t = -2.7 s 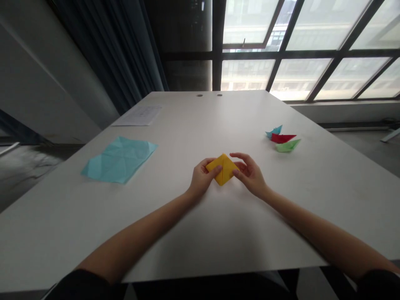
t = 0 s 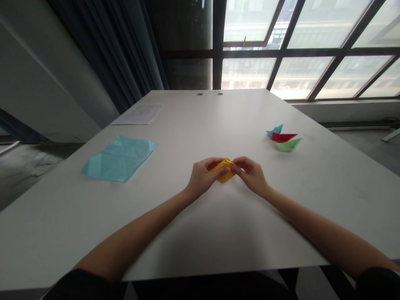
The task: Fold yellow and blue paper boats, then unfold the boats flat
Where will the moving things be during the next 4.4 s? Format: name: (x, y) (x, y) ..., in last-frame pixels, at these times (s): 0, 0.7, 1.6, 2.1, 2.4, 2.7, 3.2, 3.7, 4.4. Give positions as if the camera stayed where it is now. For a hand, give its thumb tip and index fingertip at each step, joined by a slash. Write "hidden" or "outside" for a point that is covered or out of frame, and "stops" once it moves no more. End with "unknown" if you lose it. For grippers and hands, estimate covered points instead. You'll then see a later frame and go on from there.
yellow origami paper: (224, 171) (225, 175) (226, 179) (227, 178) (228, 175) (231, 173) (232, 175) (223, 168) (228, 176)
left hand: (229, 169)/(227, 162) (228, 168)/(229, 167) (232, 171)/(232, 170) (233, 171)/(232, 171) (232, 170)/(232, 170) (233, 173)/(234, 172) (234, 172)/(234, 172) (221, 157)/(220, 157) (231, 166)/(230, 163)
right hand: (232, 168)/(231, 165) (232, 169)/(231, 167) (237, 174)/(234, 172) (239, 172)/(237, 173) (238, 170)/(235, 168) (239, 175)/(236, 172) (240, 171)/(237, 173) (234, 168)/(237, 156) (237, 169)/(238, 154)

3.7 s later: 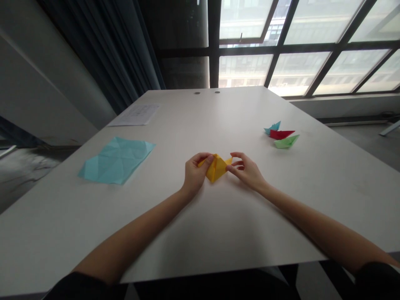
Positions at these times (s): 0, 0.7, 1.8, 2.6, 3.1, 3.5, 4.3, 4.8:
yellow origami paper: (216, 167) (221, 175) (229, 162) (220, 171) (223, 171) (225, 172) (224, 172) (224, 169)
left hand: (213, 157)/(213, 157) (224, 166)/(223, 163) (215, 160)/(216, 158) (223, 172)/(221, 169) (225, 173)/(225, 165) (227, 176)/(228, 172) (226, 169)/(218, 156) (226, 167)/(223, 167)
right hand: (227, 167)/(230, 155) (230, 168)/(231, 153) (239, 157)/(243, 145) (231, 164)/(226, 156) (234, 165)/(229, 153) (236, 164)/(233, 158) (234, 162)/(235, 160) (235, 160)/(233, 161)

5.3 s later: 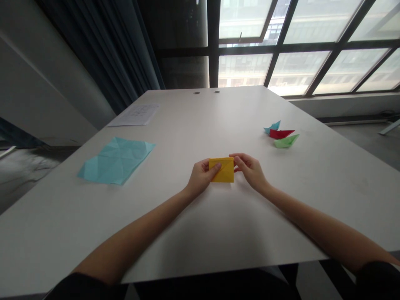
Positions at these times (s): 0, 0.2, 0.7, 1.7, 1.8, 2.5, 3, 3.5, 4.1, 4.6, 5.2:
left hand: (222, 164)/(223, 163) (219, 163)/(220, 163) (217, 167)/(216, 167) (221, 184)/(223, 170) (223, 186)/(223, 169) (223, 188)/(221, 163) (220, 189)/(220, 178) (216, 176)/(220, 172) (217, 172)/(221, 171) (221, 180)/(224, 177) (215, 185)/(221, 178)
right hand: (234, 159)/(229, 160) (227, 168)/(227, 169) (227, 167)/(227, 167) (225, 185)/(224, 173) (225, 186)/(224, 173) (231, 187)/(227, 175) (230, 178)/(226, 177) (232, 178)/(228, 178) (232, 171)/(229, 168) (230, 174)/(225, 175) (229, 173)/(230, 170)

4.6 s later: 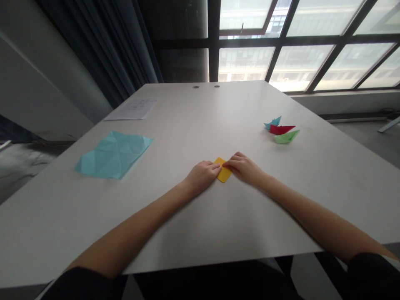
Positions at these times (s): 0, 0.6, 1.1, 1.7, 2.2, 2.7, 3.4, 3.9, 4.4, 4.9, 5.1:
yellow origami paper: (222, 170) (219, 171) (213, 166) (215, 166) (215, 170) (216, 173) (214, 173) (212, 176) (211, 177) (218, 175) (218, 174)
left hand: (218, 173)/(221, 170) (211, 178)/(218, 171) (206, 170)/(210, 169) (207, 167)/(209, 168) (204, 169)/(208, 167) (203, 171)/(209, 172) (204, 183)/(214, 175) (206, 186)/(214, 179) (205, 190)/(214, 185) (211, 180)/(218, 176) (217, 172)/(218, 173)
right hand: (227, 167)/(222, 167) (227, 166)/(228, 163) (222, 177)/(216, 168) (223, 165)/(223, 166) (226, 167)/(225, 166) (228, 169)/(225, 172) (221, 174)/(223, 172) (217, 178)/(215, 176) (220, 177)/(218, 176) (223, 173)/(222, 169) (223, 172)/(222, 169)

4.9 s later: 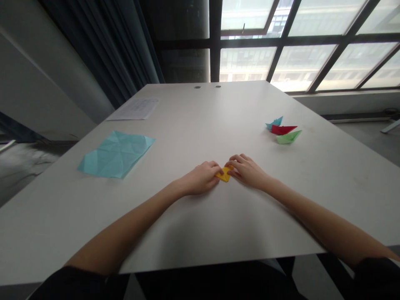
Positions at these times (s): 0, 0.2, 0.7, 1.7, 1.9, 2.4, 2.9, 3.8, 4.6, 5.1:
yellow origami paper: (224, 174) (224, 172) (225, 162) (226, 160) (222, 161) (222, 159) (220, 161) (224, 165) (223, 166) (222, 161)
left hand: (218, 179)/(224, 175) (223, 170)/(223, 171) (228, 174)/(227, 155) (220, 160)/(224, 155) (213, 158)/(220, 155) (223, 163)/(218, 152) (221, 157)/(218, 160) (223, 163)/(225, 162) (222, 163)/(223, 164) (211, 155)/(210, 156)
right hand: (229, 172)/(227, 168) (229, 171)/(228, 168) (230, 163)/(234, 141) (232, 160)/(229, 155) (231, 160)/(226, 156) (226, 166)/(226, 155) (222, 173)/(221, 169) (228, 162)/(227, 162) (228, 163)/(227, 164) (236, 156)/(236, 156)

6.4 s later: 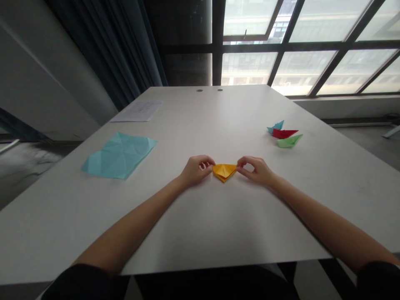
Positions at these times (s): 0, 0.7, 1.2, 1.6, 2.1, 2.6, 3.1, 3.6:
left hand: (211, 166)/(215, 166) (209, 168)/(215, 168) (218, 175)/(220, 173) (218, 176)/(216, 172) (221, 174)/(215, 173) (217, 166)/(220, 161) (213, 169)/(219, 166) (213, 169)/(217, 162)
right hand: (238, 170)/(238, 169) (238, 169)/(233, 167) (230, 172)/(226, 170) (227, 173)/(223, 172) (229, 171)/(225, 172) (224, 176)/(224, 169) (224, 168)/(226, 169) (226, 164)/(225, 166)

